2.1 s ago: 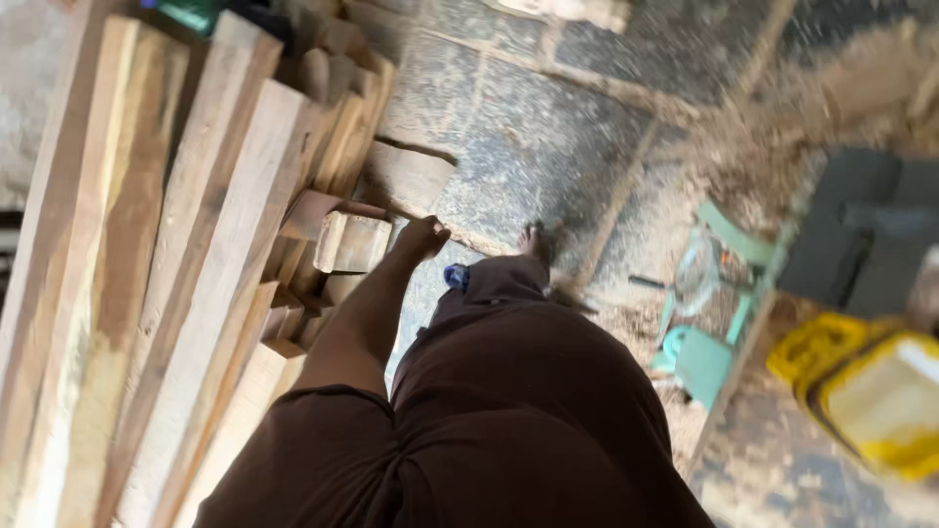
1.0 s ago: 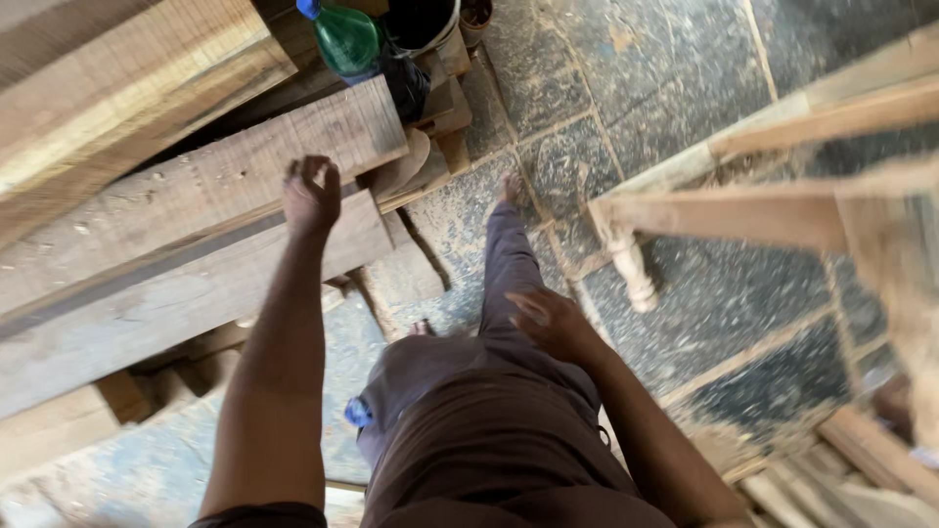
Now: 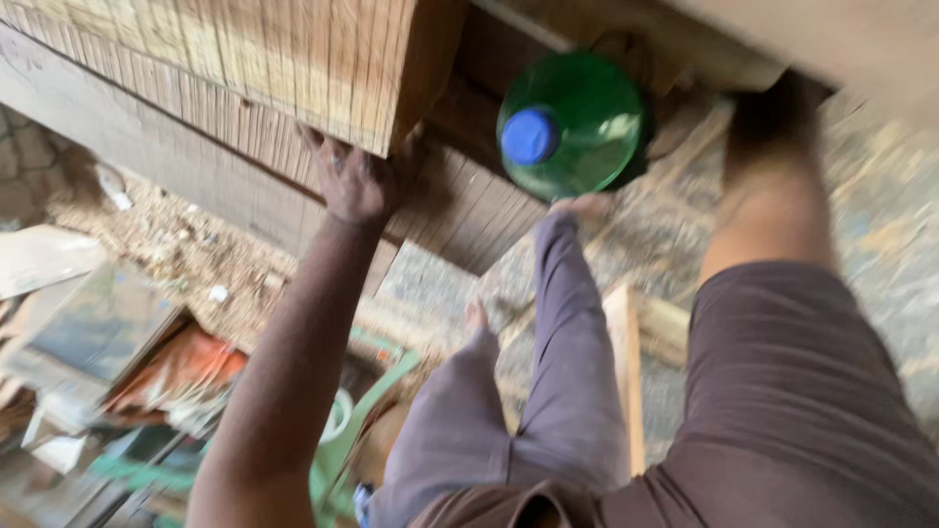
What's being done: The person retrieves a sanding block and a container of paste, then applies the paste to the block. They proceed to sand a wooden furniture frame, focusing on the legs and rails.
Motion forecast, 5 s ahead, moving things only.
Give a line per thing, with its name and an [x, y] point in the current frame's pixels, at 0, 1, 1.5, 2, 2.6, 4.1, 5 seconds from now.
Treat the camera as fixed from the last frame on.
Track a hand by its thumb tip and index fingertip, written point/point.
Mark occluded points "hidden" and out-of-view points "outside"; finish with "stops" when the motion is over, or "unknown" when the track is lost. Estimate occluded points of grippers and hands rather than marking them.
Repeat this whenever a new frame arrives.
black square scraper: hidden [791, 103] [799, 156] [691, 166] [601, 253] [168, 454] [177, 496]
left hand: [419, 124]/[374, 107] [415, 70]/[386, 51] [534, 232]/[563, 220] [681, 151]/[672, 130] [590, 274]/[597, 272] [338, 454]/[345, 439] outside/[269, 510]
right hand: [718, 35]/[732, 8] [845, 85]/[873, 63] [802, 195]/[828, 160] [745, 209]/[770, 174] [711, 257]/[708, 212] [156, 458]/[162, 450] [166, 497]/[173, 494]

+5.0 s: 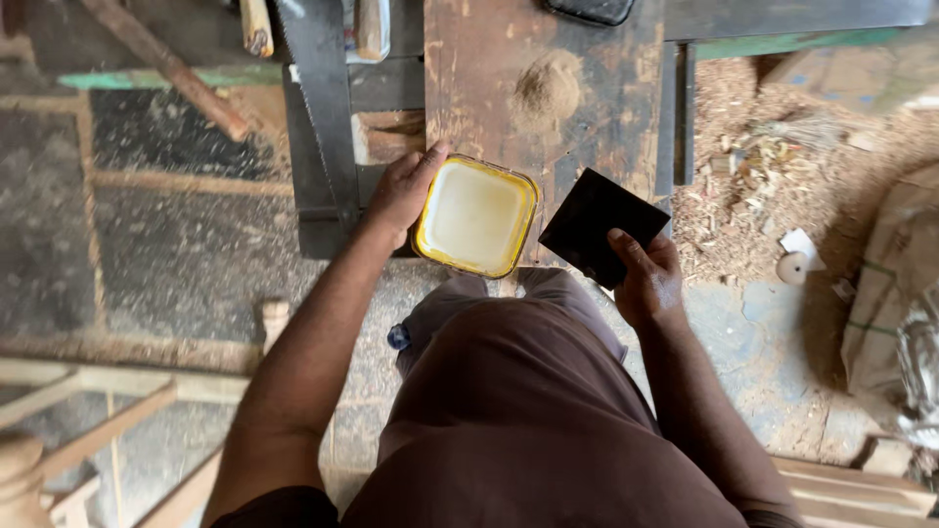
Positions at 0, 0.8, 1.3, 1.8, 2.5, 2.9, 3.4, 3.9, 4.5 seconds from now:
black square scraper: [603, 227] [642, 168] [498, 189] [471, 185] [498, 182] [488, 169] [472, 180] [507, 138] [488, 137]
yellow tub of white paste: [475, 216] [428, 195] [459, 192] [467, 174] [466, 175] [464, 172] [465, 172] [444, 163] [455, 163]
left hand: [438, 147]/[451, 167] [336, 202]/[368, 193] [396, 172]/[419, 196] [409, 164]/[425, 200] [415, 150]/[428, 183] [419, 148]/[430, 188] [427, 142]/[429, 180] [386, 125]/[403, 168] [400, 124]/[415, 176]
right hand: [619, 234]/[614, 224] [650, 159]/[654, 168] [499, 178]/[500, 185] [480, 183]/[482, 183] [505, 172]/[492, 167] [495, 169]/[492, 173] [459, 176]/[450, 163] [507, 144]/[502, 126] [524, 129]/[516, 116]

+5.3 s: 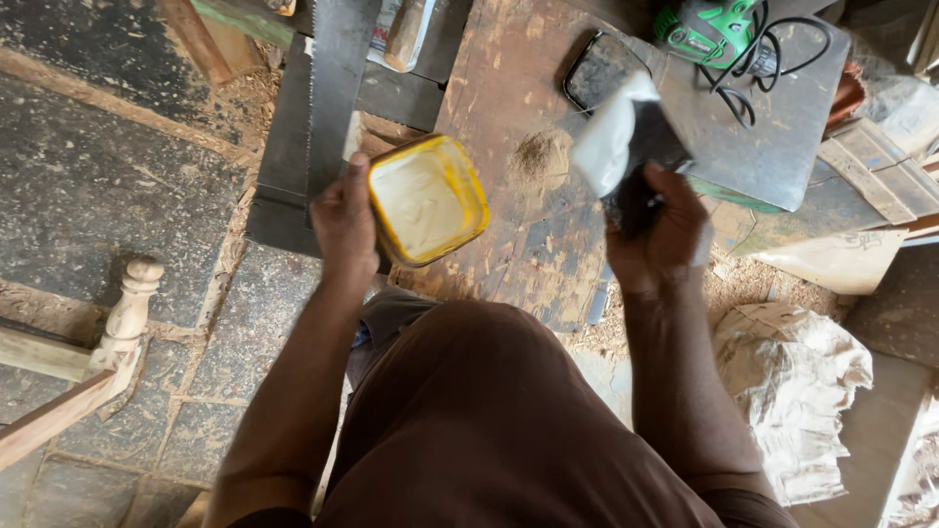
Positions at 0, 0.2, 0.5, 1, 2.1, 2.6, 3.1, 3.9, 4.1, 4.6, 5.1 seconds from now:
black square scraper: [634, 154] [645, 161] [574, 170] [589, 184] [580, 175] stops
yellow tub of white paste: [427, 199] [387, 217] [368, 229] [369, 248] [461, 138] [561, 23] stops
shallow black square tray: [602, 70] [602, 70] [602, 70] [602, 70] [702, 150] [643, 330] [277, 446] outside outside hidden hidden
left hand: [358, 161]/[374, 190] [308, 186]/[330, 209] [273, 209]/[304, 208] [267, 234]/[298, 229] [335, 129]/[386, 123] [459, 47]/[470, 74] [270, 418]/[280, 407] outside outside outside outside
right hand: [648, 162]/[643, 142] [664, 185]/[665, 159] [594, 192]/[590, 184] [591, 187]/[591, 183] [697, 169]/[704, 163] [621, 360]/[633, 347] [352, 370]/[332, 355] outside outside outside unknown

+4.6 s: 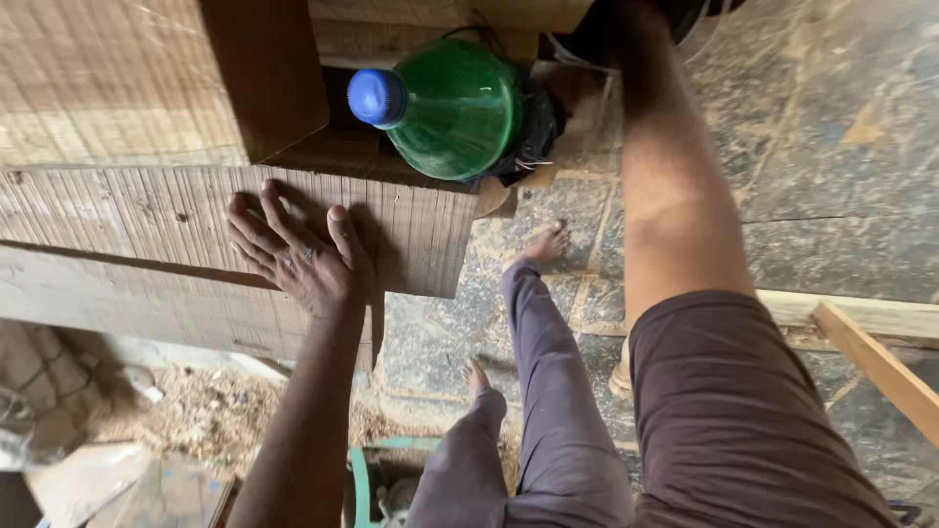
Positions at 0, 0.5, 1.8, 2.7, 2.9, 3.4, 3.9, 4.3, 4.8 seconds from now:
shallow black square tray: hidden hidden [539, 306] outside outside outside outside outside outside
left hand: [340, 207]/[259, 182] [335, 216]/[256, 192] [466, 335]/[432, 262] outside outside outside outside outside outside

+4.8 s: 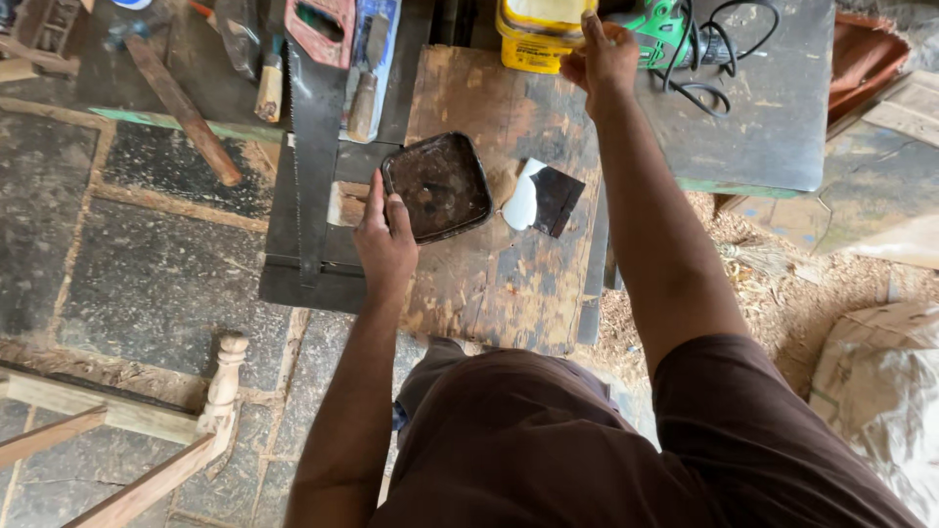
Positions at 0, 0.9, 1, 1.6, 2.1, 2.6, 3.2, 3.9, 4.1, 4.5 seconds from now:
black square scraper: [546, 198] [523, 213] [495, 208] [539, 153] [520, 166] [562, 171] [519, 164] [506, 199] [537, 150] [519, 161]
yellow tub of white paste: [544, 29] [538, 68] [538, 68] [538, 68] [538, 68] [538, 68] [538, 68] [538, 68] [538, 68] hidden
shallow black square tray: [436, 188] [439, 161] [433, 162] [444, 159] [438, 147] [444, 158] [440, 148] [438, 137] [441, 144] [439, 152]
left hand: [393, 197]/[375, 170] [395, 175]/[376, 147] [393, 170]/[370, 140] [401, 168]/[382, 138] [393, 157]/[373, 126] [407, 162]/[387, 129] [395, 156]/[374, 125] [390, 148]/[365, 117] [395, 155]/[373, 125] [398, 161]/[375, 130]
right hand: [581, 26]/[588, 32] [538, 191]/[522, 174] [525, 211]/[506, 195] [552, 138]/[551, 128] [532, 172]/[527, 157] [573, 161]/[575, 143] [527, 161]/[520, 142] [504, 169]/[503, 161] [541, 146]/[537, 135] [521, 144]/[517, 130]

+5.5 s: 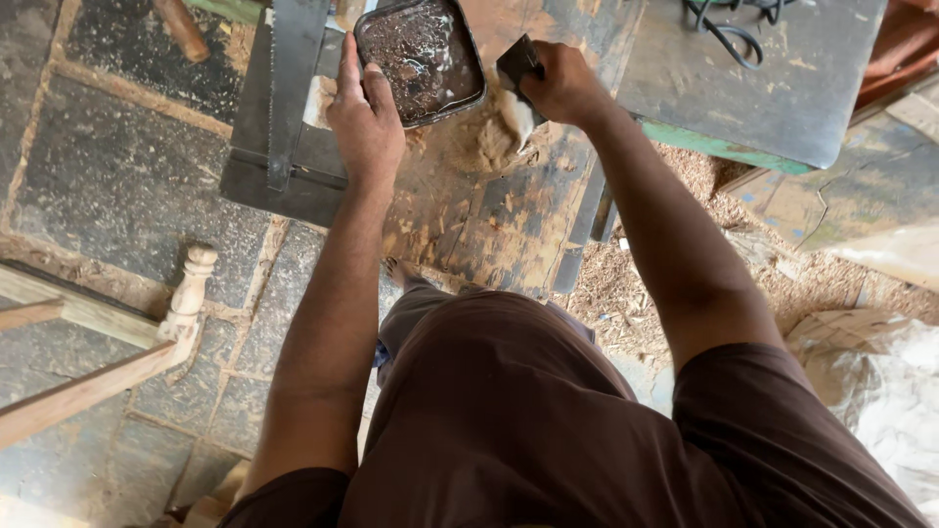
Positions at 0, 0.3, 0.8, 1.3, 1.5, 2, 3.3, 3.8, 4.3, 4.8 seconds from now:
black square scraper: [519, 79] [480, 149] [517, 82] [535, 105] [555, 99] [497, 100] [535, 142] [505, 94] [544, 94] [558, 84]
shallow black square tray: [420, 60] [409, 58] [413, 65] [421, 62] [429, 55] [395, 69] [349, 152] [367, 152] [424, 72] [499, 44]
left hand: [370, 69]/[344, 33] [357, 71]/[331, 35] [363, 74]/[336, 40] [376, 71]/[346, 31] [390, 65]/[360, 21] [353, 88]/[323, 61] [308, 182]/[280, 166] [326, 174]/[300, 151] [392, 91]/[359, 54] [451, 76]/[445, 39]
right hand: [522, 80]/[515, 68] [489, 144]/[478, 130] [517, 74]/[510, 73] [548, 119]/[521, 102] [567, 108]/[563, 86] [509, 113]/[504, 86] [547, 150]/[519, 145] [525, 96]/[503, 98] [566, 120]/[550, 93] [575, 112]/[568, 82]

